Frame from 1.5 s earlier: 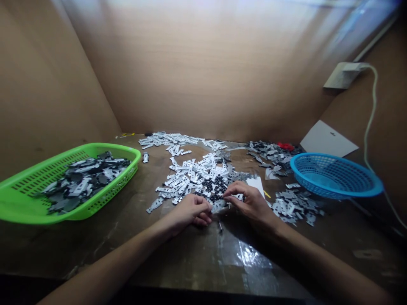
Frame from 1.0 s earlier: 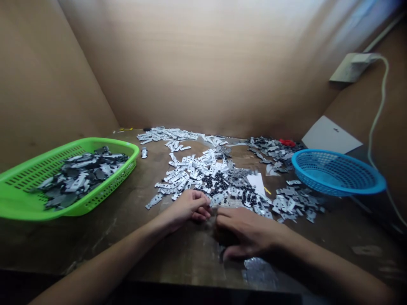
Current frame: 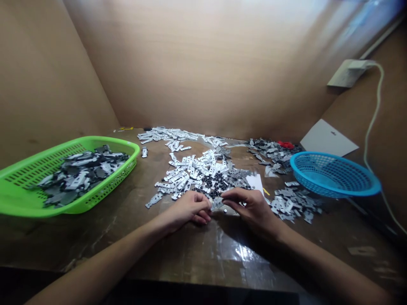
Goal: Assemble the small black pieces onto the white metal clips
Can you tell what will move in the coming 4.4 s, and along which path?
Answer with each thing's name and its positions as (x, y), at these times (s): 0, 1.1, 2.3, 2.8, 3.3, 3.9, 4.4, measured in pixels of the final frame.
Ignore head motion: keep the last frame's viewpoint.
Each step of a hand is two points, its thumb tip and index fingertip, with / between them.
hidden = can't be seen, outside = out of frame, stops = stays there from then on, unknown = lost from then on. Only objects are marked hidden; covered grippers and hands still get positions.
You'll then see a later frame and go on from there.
right hand: (229, 203)/(224, 200) (227, 219)/(226, 218) (237, 188)/(232, 185) (249, 177)/(243, 171) unknown

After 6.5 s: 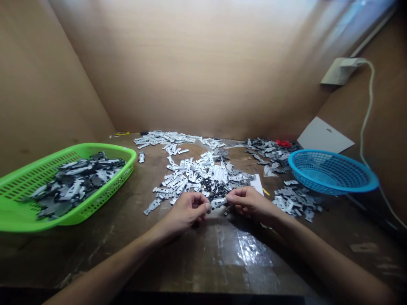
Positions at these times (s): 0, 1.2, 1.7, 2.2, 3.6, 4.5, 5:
left hand: (214, 205)/(210, 210) (208, 195)/(208, 197) (99, 160)/(118, 154) (181, 171)/(183, 164) (220, 197)/(214, 200) (219, 199)/(213, 205) (219, 199)/(213, 205)
right hand: (229, 197)/(230, 205) (225, 199)/(221, 199) (244, 180)/(239, 173) (244, 180)/(240, 174) (231, 192)/(232, 192) (236, 193)/(230, 187) (235, 190)/(234, 189)

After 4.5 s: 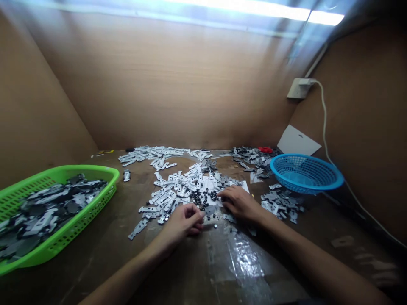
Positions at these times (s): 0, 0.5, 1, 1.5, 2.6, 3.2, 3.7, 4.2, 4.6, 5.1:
right hand: (225, 203)/(219, 197) (224, 200)/(222, 200) (222, 201)/(221, 199) (217, 216)/(218, 212) (225, 203)/(221, 202) (226, 200)/(224, 197) (213, 220)/(211, 216) (213, 223)/(209, 220) (214, 224)/(208, 220) (214, 222)/(209, 217)

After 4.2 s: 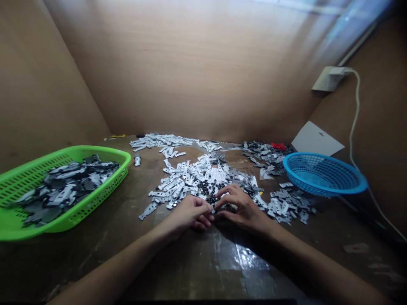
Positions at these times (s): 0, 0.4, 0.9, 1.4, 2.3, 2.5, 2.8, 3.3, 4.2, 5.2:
left hand: (214, 207)/(214, 214) (213, 208)/(213, 214) (214, 207)/(213, 213) (214, 204)/(210, 211) (215, 205)/(211, 211) (214, 205)/(211, 210) (215, 206)/(211, 212) (214, 206)/(211, 212) (213, 202)/(210, 209) (217, 206)/(214, 205)
right hand: (222, 214)/(218, 211) (222, 214)/(217, 210) (222, 213)/(217, 207) (242, 182)/(238, 181) (234, 191)/(228, 190) (235, 188)/(232, 187) (239, 182)/(238, 181) (228, 195)/(228, 194) (228, 194)/(225, 194) (225, 197)/(226, 204)

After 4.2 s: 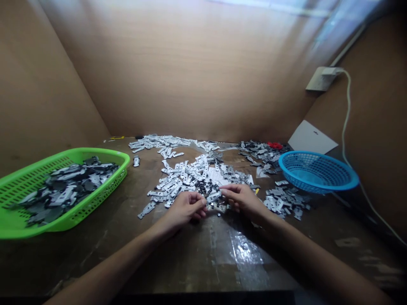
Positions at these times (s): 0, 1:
right hand: (224, 192)/(221, 193) (220, 195)/(221, 202)

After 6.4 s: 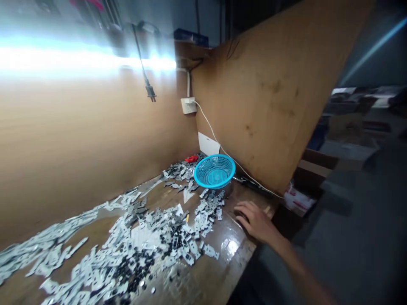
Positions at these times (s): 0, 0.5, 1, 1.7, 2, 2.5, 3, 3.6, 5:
right hand: (243, 217)/(237, 208) (224, 215)/(220, 213) (209, 209)/(206, 206) (151, 270)/(146, 271) (149, 268)/(148, 266) (140, 278)/(136, 278) (138, 298)/(134, 298) (138, 297)/(136, 299) (127, 304)/(134, 302)

